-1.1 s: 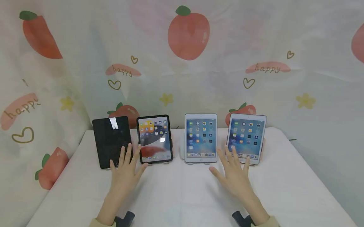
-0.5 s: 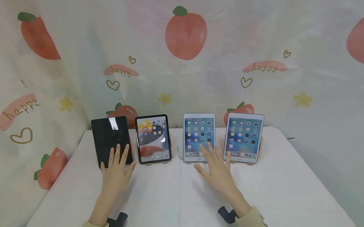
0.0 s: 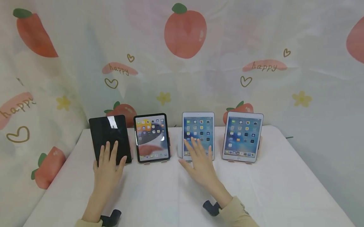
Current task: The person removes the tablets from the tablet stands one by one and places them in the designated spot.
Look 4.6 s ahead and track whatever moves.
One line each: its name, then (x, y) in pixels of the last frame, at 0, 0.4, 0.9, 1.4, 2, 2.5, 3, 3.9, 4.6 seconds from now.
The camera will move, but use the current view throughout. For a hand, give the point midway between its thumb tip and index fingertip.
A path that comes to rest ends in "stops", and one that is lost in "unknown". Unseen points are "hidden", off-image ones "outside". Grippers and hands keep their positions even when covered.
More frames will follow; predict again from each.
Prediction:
left hand: (129, 149) (121, 145) (116, 142) (112, 139) (104, 134) (100, 130) (96, 126) stops
right hand: (188, 149) (180, 145) (164, 140) (152, 137) (136, 133) (133, 129) (132, 124) stops

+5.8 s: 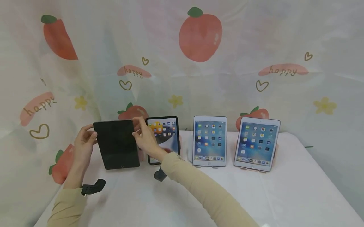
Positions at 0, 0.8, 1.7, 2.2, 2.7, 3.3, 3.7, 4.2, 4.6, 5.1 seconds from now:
black tablet with dark screen: (117, 145) (115, 158) (113, 176) (113, 183) (114, 189) (114, 195) (114, 196) (113, 199) stops
left hand: (105, 128) (105, 137) (105, 150) (107, 158) (108, 164) (109, 169) (110, 170) (110, 172) stops
right hand: (139, 126) (140, 137) (140, 152) (141, 159) (141, 165) (142, 170) (144, 170) (145, 172) stops

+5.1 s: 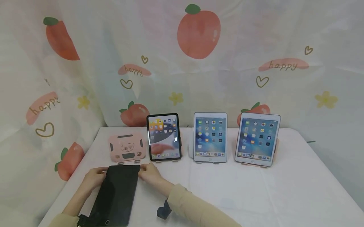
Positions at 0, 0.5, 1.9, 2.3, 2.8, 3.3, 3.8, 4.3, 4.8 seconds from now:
black tablet with dark screen: (116, 195) (108, 200) stops
left hand: (113, 170) (115, 172) (140, 150) (145, 143) (150, 134) (152, 127) (152, 123) stops
right hand: (148, 169) (151, 169) (172, 148) (178, 140) (185, 130) (187, 123) (185, 118) stops

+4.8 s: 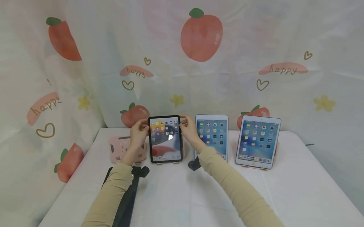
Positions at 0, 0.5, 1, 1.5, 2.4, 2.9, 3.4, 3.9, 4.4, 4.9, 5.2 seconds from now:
black-framed tablet with colorful screen: (166, 139) (165, 139) (164, 139) (165, 140) (165, 154) (165, 165) (165, 174) (165, 182) (163, 187) (162, 190) (162, 192)
left hand: (155, 123) (154, 123) (154, 123) (153, 124) (153, 134) (153, 143) (154, 150) (154, 158) (153, 163) (152, 165) (152, 167)
right hand: (187, 119) (186, 120) (186, 120) (188, 122) (189, 133) (190, 142) (191, 151) (190, 159) (189, 163) (188, 165) (187, 167)

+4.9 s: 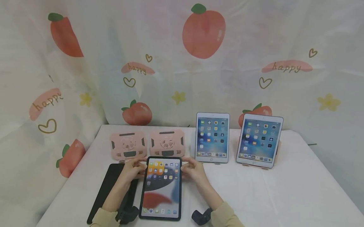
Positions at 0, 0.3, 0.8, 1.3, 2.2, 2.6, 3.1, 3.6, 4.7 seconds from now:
left hand: (153, 163) (153, 164) (154, 167) (154, 166) (155, 168) (158, 166) (166, 163) (175, 159) (191, 146)
right hand: (188, 163) (188, 165) (187, 167) (187, 168) (186, 171) (188, 170) (196, 169) (208, 165) (229, 148)

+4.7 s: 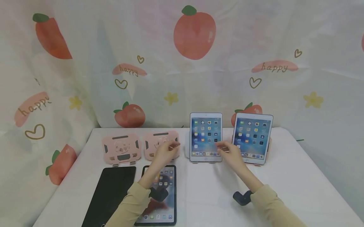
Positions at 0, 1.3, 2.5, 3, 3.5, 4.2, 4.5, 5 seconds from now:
left hand: (185, 146) (192, 132) (196, 119) stops
right hand: (223, 147) (231, 127) (228, 118) (227, 118) (228, 118) (229, 119) stops

